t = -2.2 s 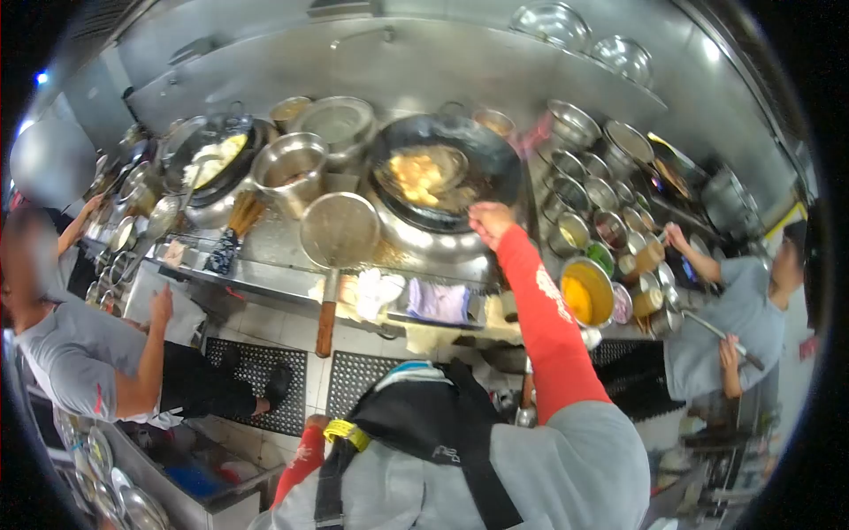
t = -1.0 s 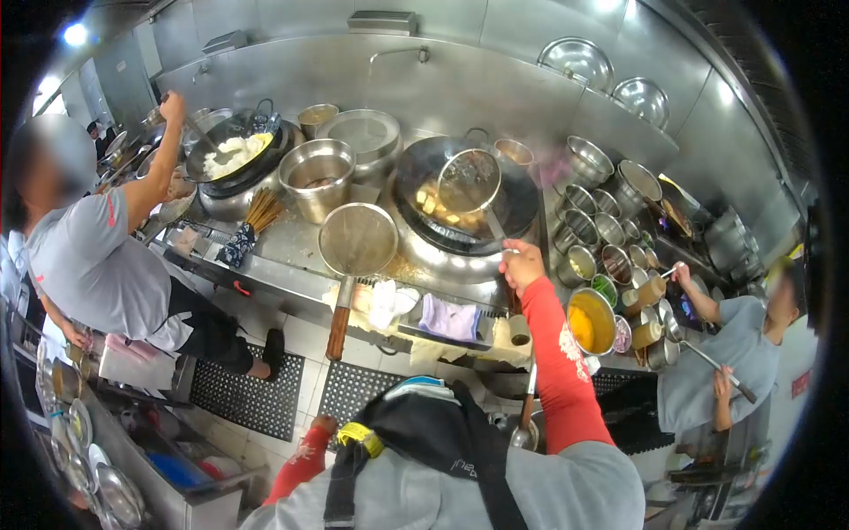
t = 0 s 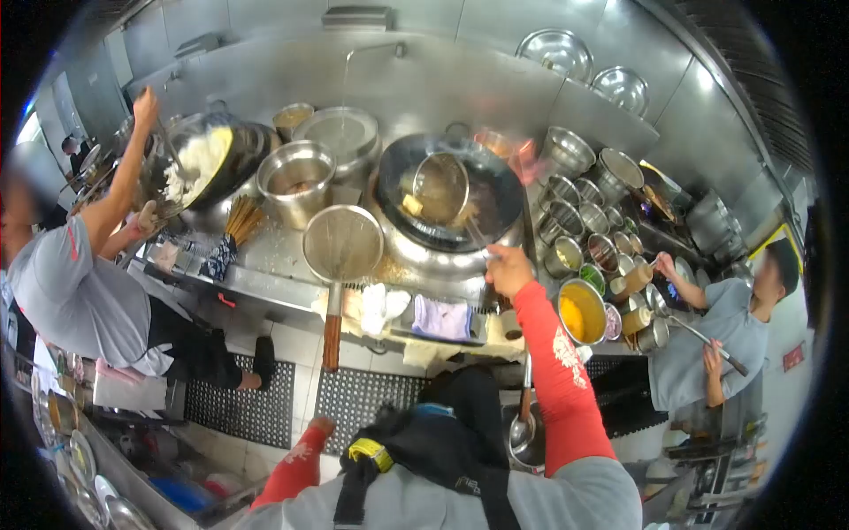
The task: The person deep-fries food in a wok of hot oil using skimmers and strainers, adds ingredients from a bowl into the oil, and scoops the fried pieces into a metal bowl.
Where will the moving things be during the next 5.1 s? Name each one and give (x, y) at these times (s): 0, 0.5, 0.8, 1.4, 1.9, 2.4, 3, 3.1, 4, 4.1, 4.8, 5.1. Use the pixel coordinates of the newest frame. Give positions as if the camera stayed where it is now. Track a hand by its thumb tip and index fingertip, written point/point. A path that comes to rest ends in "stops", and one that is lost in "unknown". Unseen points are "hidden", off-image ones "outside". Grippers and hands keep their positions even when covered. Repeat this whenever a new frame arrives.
small mesh skimmer with metal handle: (440, 187) (507, 189) (457, 198) (464, 177) (468, 175) (467, 189) (470, 187) (461, 188) (433, 189) (434, 185) (454, 180) (439, 173)
right hand: (491, 261)/(488, 248) (536, 246)/(538, 236) (489, 240)/(485, 241) (500, 245)/(497, 234) (507, 234)/(502, 223) (494, 237)/(493, 231) (499, 242)/(497, 234) (495, 245)/(493, 235) (514, 226)/(505, 216) (514, 221)/(505, 214) (486, 222)/(485, 215) (492, 234)/(486, 225)

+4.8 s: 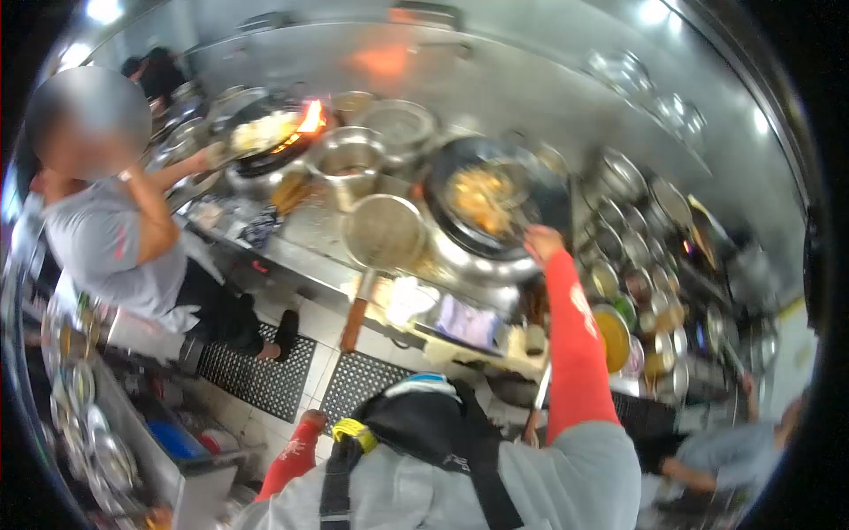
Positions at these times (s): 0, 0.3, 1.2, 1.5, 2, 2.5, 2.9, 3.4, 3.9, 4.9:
small mesh skimmer with metal handle: (501, 187) (486, 176) (513, 205) (493, 189) (498, 188) (538, 162) (527, 184) (484, 186) (498, 196) (506, 191)
left hand: (323, 412)/(326, 418) (326, 417)/(326, 423) (335, 419)/(334, 420) (334, 416)/(332, 416) (342, 405)/(338, 405) (348, 403)/(343, 403) (353, 411)/(351, 410) (329, 403)/(323, 405) (334, 404)/(332, 405) (337, 365)/(337, 363)
right hand: (527, 233)/(527, 227) (530, 245)/(525, 235) (550, 258)/(547, 253) (542, 259)/(539, 247) (554, 277)/(549, 261) (572, 233)/(570, 222) (550, 243)/(548, 235) (529, 264)/(529, 251) (543, 279)/(544, 265) (532, 264)/(533, 256)

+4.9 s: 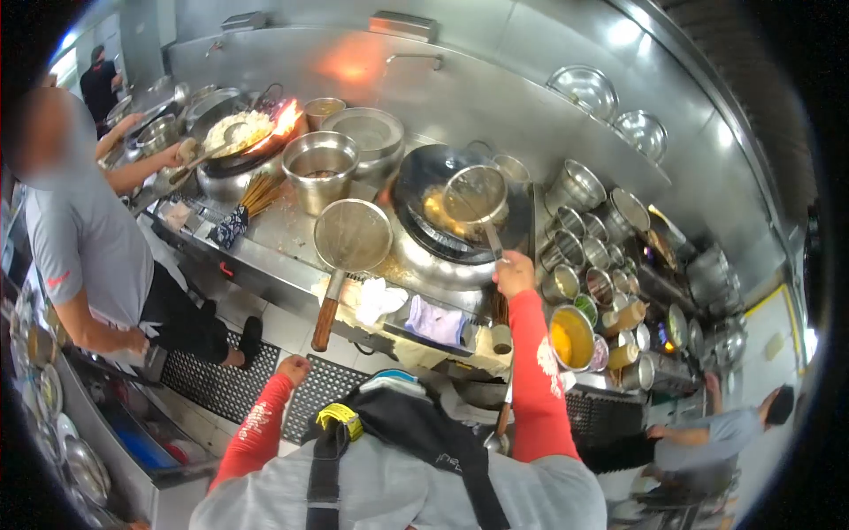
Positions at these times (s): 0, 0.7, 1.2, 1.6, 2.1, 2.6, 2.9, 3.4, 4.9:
small mesh skimmer with metal handle: (475, 195) (455, 179) (468, 189) (462, 203) (491, 206) (491, 193) (444, 167) (467, 192) (496, 207)
long steel ladle: (524, 287) (524, 287) (524, 287) (524, 287) (524, 287) (524, 287) (522, 292) (535, 233) (498, 228)
left hand: (308, 367)/(307, 365) (296, 416)/(295, 419) (297, 415)/(296, 417) (329, 387)/(332, 387) (401, 324)/(410, 320) (465, 261)/(466, 256) (403, 219)/(409, 217) (415, 227)/(419, 220) (428, 246)/(437, 236)
right hand: (500, 262)/(500, 256) (473, 248)/(474, 245) (489, 246)/(489, 242) (490, 260)/(486, 257) (504, 274)/(508, 261) (507, 300)/(507, 291) (499, 402)/(520, 385) (522, 390)/(538, 365) (578, 339)/(575, 309)

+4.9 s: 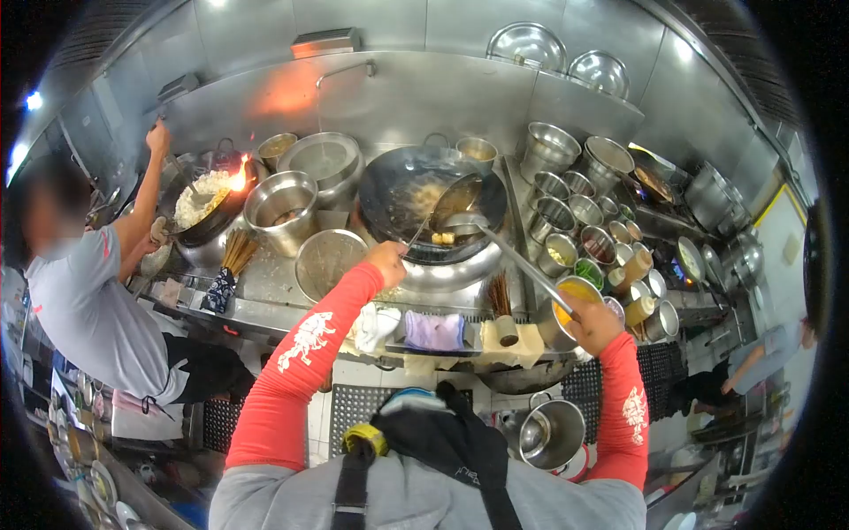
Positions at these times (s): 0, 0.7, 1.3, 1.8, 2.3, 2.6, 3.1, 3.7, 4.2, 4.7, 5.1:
small mesh skimmer with metal handle: (456, 204) (467, 204) (457, 218) (381, 170) (466, 186) (465, 187) (374, 180) (414, 203) (427, 193) (488, 174) (436, 203)
long steel ladle: (466, 224) (474, 220) (497, 214) (525, 258) (516, 282) stops
left hand: (397, 266)/(405, 251) (404, 264)/(412, 248) (403, 272)/(406, 262) (361, 225)/(363, 222) (417, 228)/(423, 224) (396, 241)/(407, 230) (350, 255)/(354, 246) (424, 266)/(432, 272) (320, 341)/(312, 330) (283, 418)/(277, 408) (344, 488)/(342, 489)
right hand: (575, 322)/(564, 292) (588, 311)/(574, 284) (601, 321)/(591, 293) (530, 409)/(543, 389) (525, 406)/(537, 388) (525, 398)/(536, 380) (473, 388)/(476, 372) (437, 274)/(417, 278) (439, 276)/(439, 266) (526, 228)/(524, 223) (484, 225)/(484, 230)

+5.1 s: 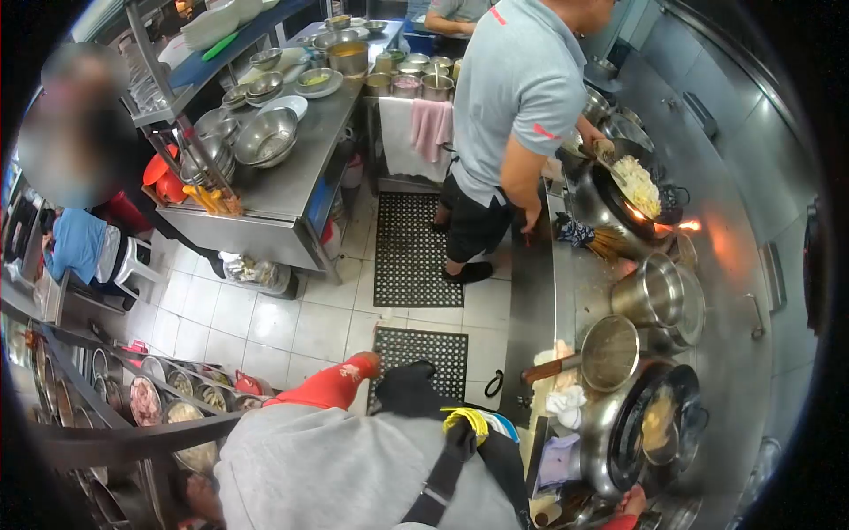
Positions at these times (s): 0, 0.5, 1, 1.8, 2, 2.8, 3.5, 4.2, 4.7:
small mesh skimmer with metal handle: (662, 441) (675, 440) (678, 458) (677, 423) (682, 422) (664, 461) (681, 442) (676, 473) (689, 467)
left hand: (383, 371)/(379, 366) (392, 374)/(387, 373) (424, 360)/(420, 360) (405, 352)/(401, 353) (416, 349)/(412, 350) (405, 354)/(398, 353) (413, 347)/(407, 346) (402, 347)/(396, 345) (393, 355)/(388, 353)
right hand: (640, 486)/(636, 487) (637, 509)/(640, 501) (631, 517)/(637, 512) (639, 472)/(640, 468) (634, 488)/(640, 481) (631, 506)/(631, 502) (627, 511)/(637, 503) (639, 512)/(645, 508) (645, 509)/(649, 505)

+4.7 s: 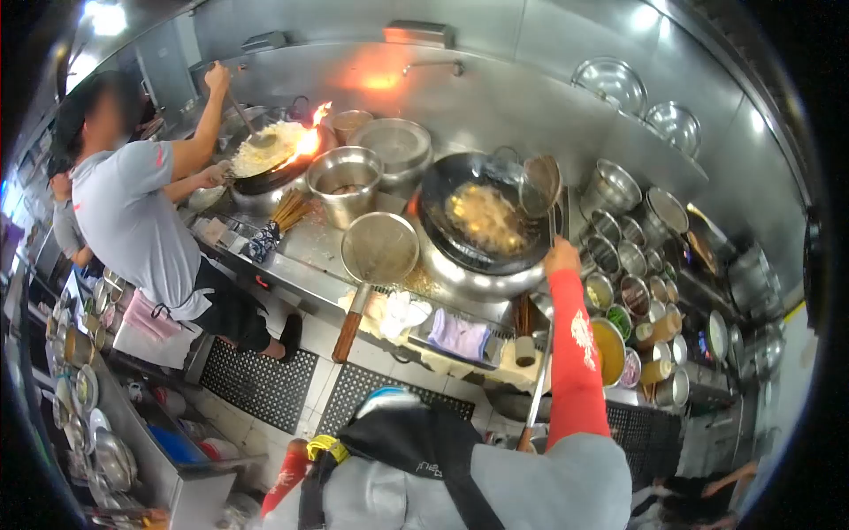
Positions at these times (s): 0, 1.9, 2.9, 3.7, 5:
small mesh skimmer with metal handle: (539, 185) (345, 171) stops
large strainer with wooden handle: (379, 248) (378, 239) (488, 195) (469, 222) (469, 222)
purple cloth: (458, 334) (458, 334) (458, 334) (458, 334) (281, 307)
left hand: (312, 446)/(310, 450) (353, 348)/(353, 329) (420, 243)/(434, 207) (425, 305)/(432, 287) (276, 298)/(270, 297)
right hand: (556, 251)/(554, 244) (489, 374)/(488, 373) (485, 384)/(483, 386) (479, 389)/(481, 391) (369, 227)/(368, 222)

